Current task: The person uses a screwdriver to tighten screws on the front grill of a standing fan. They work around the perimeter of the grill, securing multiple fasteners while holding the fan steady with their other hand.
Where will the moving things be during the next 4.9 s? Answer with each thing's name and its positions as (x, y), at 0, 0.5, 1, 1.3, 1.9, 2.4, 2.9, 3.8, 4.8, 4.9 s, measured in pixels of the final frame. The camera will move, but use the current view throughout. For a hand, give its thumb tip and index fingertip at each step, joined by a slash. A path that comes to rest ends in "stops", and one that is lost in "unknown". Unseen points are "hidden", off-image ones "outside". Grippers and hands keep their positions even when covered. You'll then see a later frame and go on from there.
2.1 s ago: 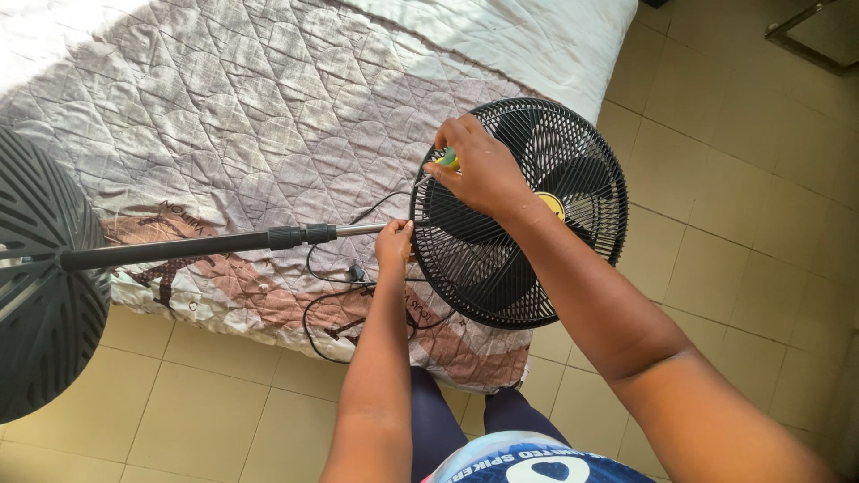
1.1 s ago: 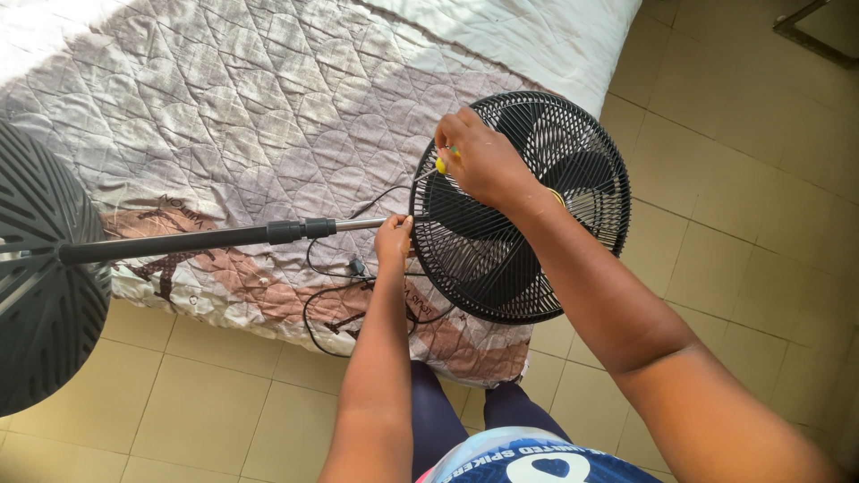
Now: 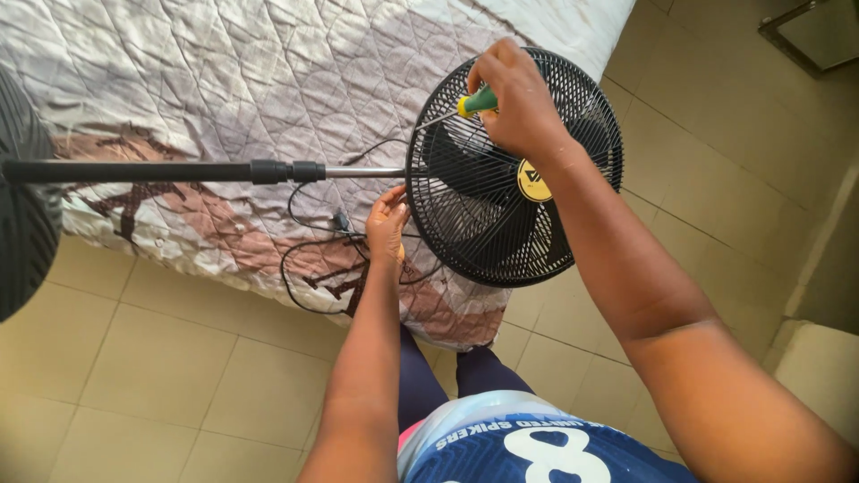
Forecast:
green and yellow screwdriver: (464, 107) (470, 115) (457, 119) (463, 127) (455, 136) (441, 118) (451, 106) (495, 218) (479, 227) (480, 228)
black standing fan: (447, 170) (449, 174) (442, 163) (438, 164) (430, 184) (440, 168) (433, 157) (426, 150) stops
left hand: (404, 207)/(400, 188) (403, 207)/(403, 192) (411, 202)/(406, 192) (395, 218)/(399, 210) (396, 228)/(403, 228) (406, 205)/(409, 201) (404, 196)/(406, 189) (380, 184)/(399, 182) (385, 179)/(402, 180) (385, 178)/(402, 179)
right hand: (476, 110)/(478, 86) (476, 109)/(489, 97) (468, 125)/(476, 110) (472, 128)/(475, 116) (466, 134)/(464, 126) (458, 115)/(455, 101) (462, 102)/(469, 92) (518, 210)/(532, 204) (494, 222)/(507, 219) (495, 223)/(508, 219)

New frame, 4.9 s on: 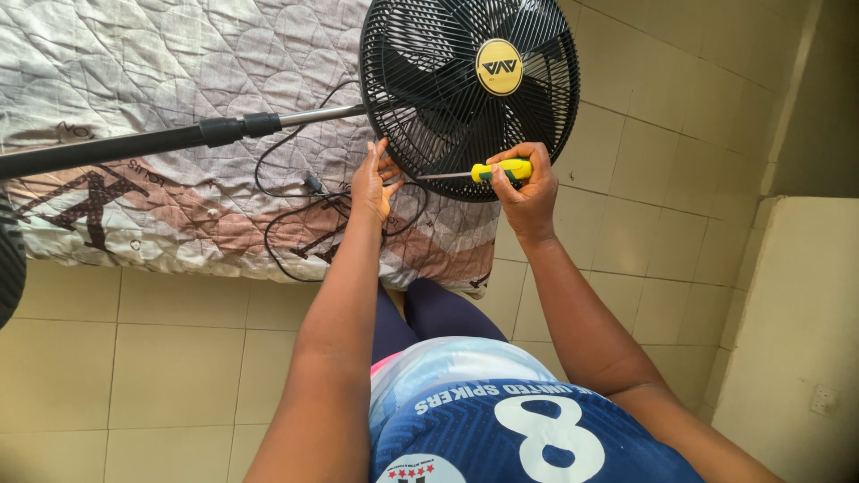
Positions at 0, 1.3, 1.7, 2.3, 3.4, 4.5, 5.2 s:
green and yellow screwdriver: (481, 173) (462, 169) stops
left hand: (370, 141)/(386, 139) (395, 160)/(385, 138) (392, 160)/(385, 140) (383, 167)/(378, 146) (390, 174)/(370, 159) (392, 180)/(380, 167) (378, 164)/(378, 162)
right hand: (496, 164)/(508, 157) (462, 168)/(460, 152) (461, 168)/(461, 153) (463, 167)/(464, 146) (463, 174)/(471, 155) (467, 178)/(458, 158) (460, 173)/(464, 152)

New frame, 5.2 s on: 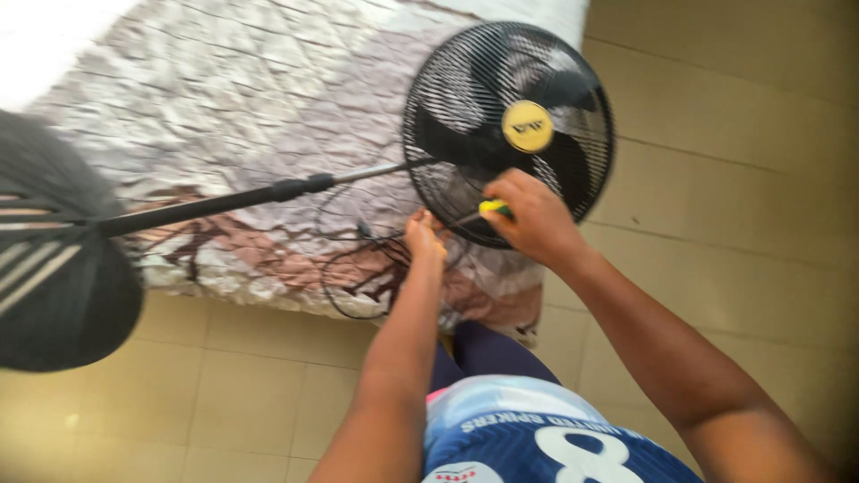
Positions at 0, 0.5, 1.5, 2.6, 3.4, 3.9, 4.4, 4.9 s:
green and yellow screwdriver: (486, 209) (494, 207) (487, 220) (491, 219) (526, 208) (533, 210) (518, 201) (499, 194)
left hand: (424, 209)/(424, 207) (407, 210)/(433, 210) (406, 222)/(425, 216) (445, 234)/(438, 227) stops
right hand: (488, 214)/(491, 196) (503, 213)/(500, 196) (492, 220)/(488, 205) (500, 220)/(502, 209) (557, 201)/(557, 193) (571, 205)/(569, 199) (553, 200)/(552, 195) (533, 194)/(531, 189)

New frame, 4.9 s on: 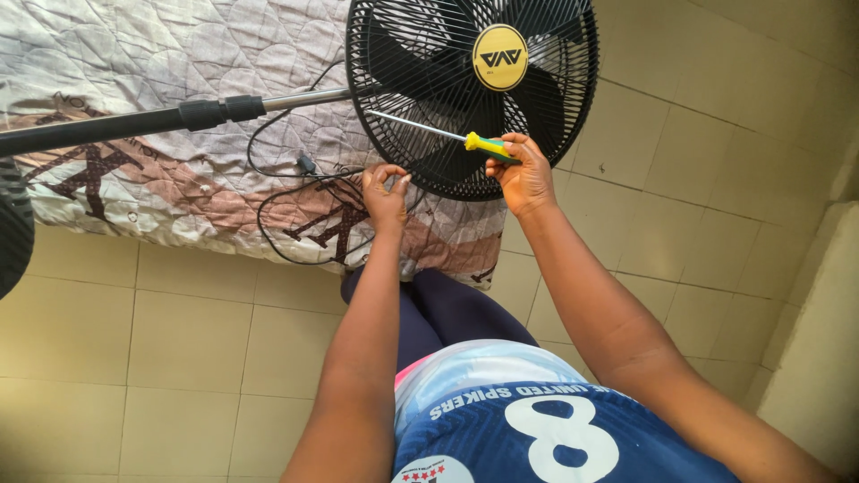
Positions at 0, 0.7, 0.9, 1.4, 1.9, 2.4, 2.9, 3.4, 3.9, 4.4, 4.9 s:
green and yellow screwdriver: (470, 141) (468, 116) (473, 113) (474, 105) (475, 106) (465, 104) (461, 102) (457, 102) (469, 107) (467, 108) (447, 119)
black standing fan: (392, 86) (392, 86) (392, 86) (392, 86) (392, 86) (421, 72) (422, 51) (428, 56) (441, 59) (438, 99) (423, 118)
left hand: (410, 178)/(402, 176) (345, 167)/(338, 166) (328, 155)/(323, 156) (317, 93)/(315, 84) (257, 125)/(260, 131) (234, 120)/(209, 132) (208, 75)/(194, 86) (318, 83)/(341, 77) (339, 81)/(371, 84) (342, 108)/(372, 119) (350, 133)/(373, 144)
right hand: (508, 145)/(507, 138) (505, 123)/(505, 118) (508, 121)/(508, 116) (510, 117)/(510, 113) (510, 117)/(510, 112) (501, 114)/(502, 110) (497, 112)/(499, 109) (493, 111)/(496, 109) (506, 116)/(506, 112) (505, 119)/(503, 112) (482, 128)/(480, 123)

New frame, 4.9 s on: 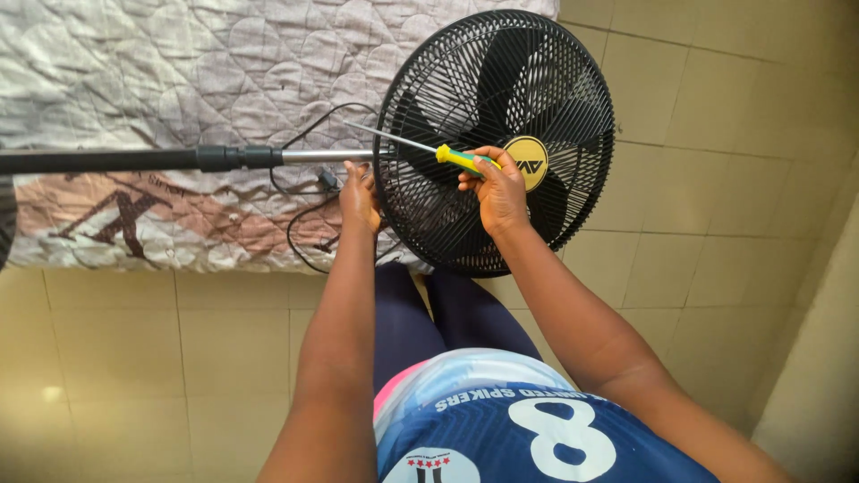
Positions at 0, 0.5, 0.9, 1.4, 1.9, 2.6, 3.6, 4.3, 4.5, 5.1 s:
green and yellow screwdriver: (442, 153) (427, 151) (518, 255) (545, 288) (555, 283) (563, 281) (564, 283) (559, 289) (555, 287) (536, 282)
black standing fan: (417, 152) (402, 167) (406, 172) (395, 171) (389, 170) (388, 169) (388, 167) (385, 154) (381, 148) (375, 153)
left hand: (348, 163)/(372, 168) (444, 266)/(422, 247) (431, 256)/(428, 243) (435, 256)/(420, 244) (433, 257)/(416, 245) (433, 258)/(417, 247) (433, 256)/(416, 245) (428, 250)/(428, 245) (424, 247)/(422, 244) (423, 241)/(425, 239)
right hand: (478, 159)/(476, 153) (463, 150)/(461, 144) (554, 243)/(553, 233) (563, 288)/(566, 282) (576, 286)/(577, 278) (584, 284)/(587, 276) (586, 286)/(590, 278) (567, 290)/(565, 279) (554, 295)/(559, 275) (533, 280)/(539, 262)

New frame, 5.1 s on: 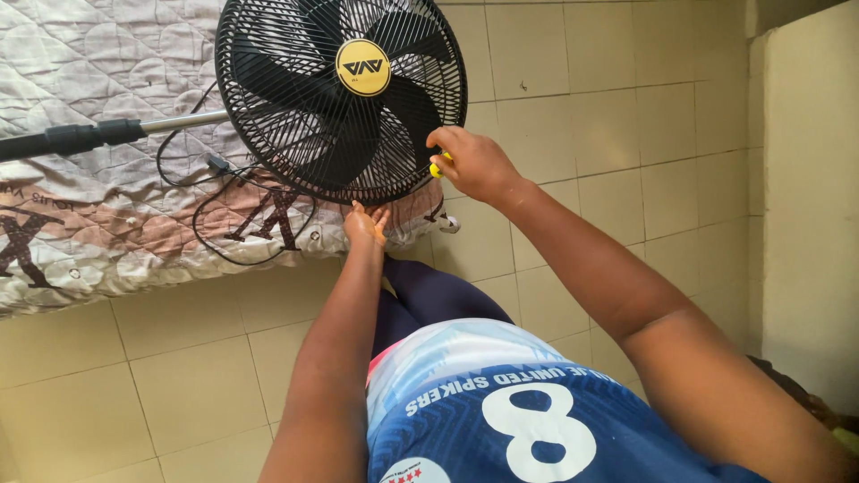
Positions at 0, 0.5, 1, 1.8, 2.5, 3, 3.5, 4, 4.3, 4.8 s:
green and yellow screwdriver: (436, 169) (435, 172) (415, 173) (437, 171) (429, 171) stops
left hand: (354, 200)/(360, 201) (355, 207)/(361, 205) (379, 208)/(348, 205) stops
right hand: (433, 167)/(432, 145) (432, 172)/(433, 151) (421, 174)/(408, 165) (439, 176)/(439, 157) (430, 172)/(429, 152) (436, 171)/(423, 156) (423, 155)/(414, 139) (436, 173)/(424, 159) stops

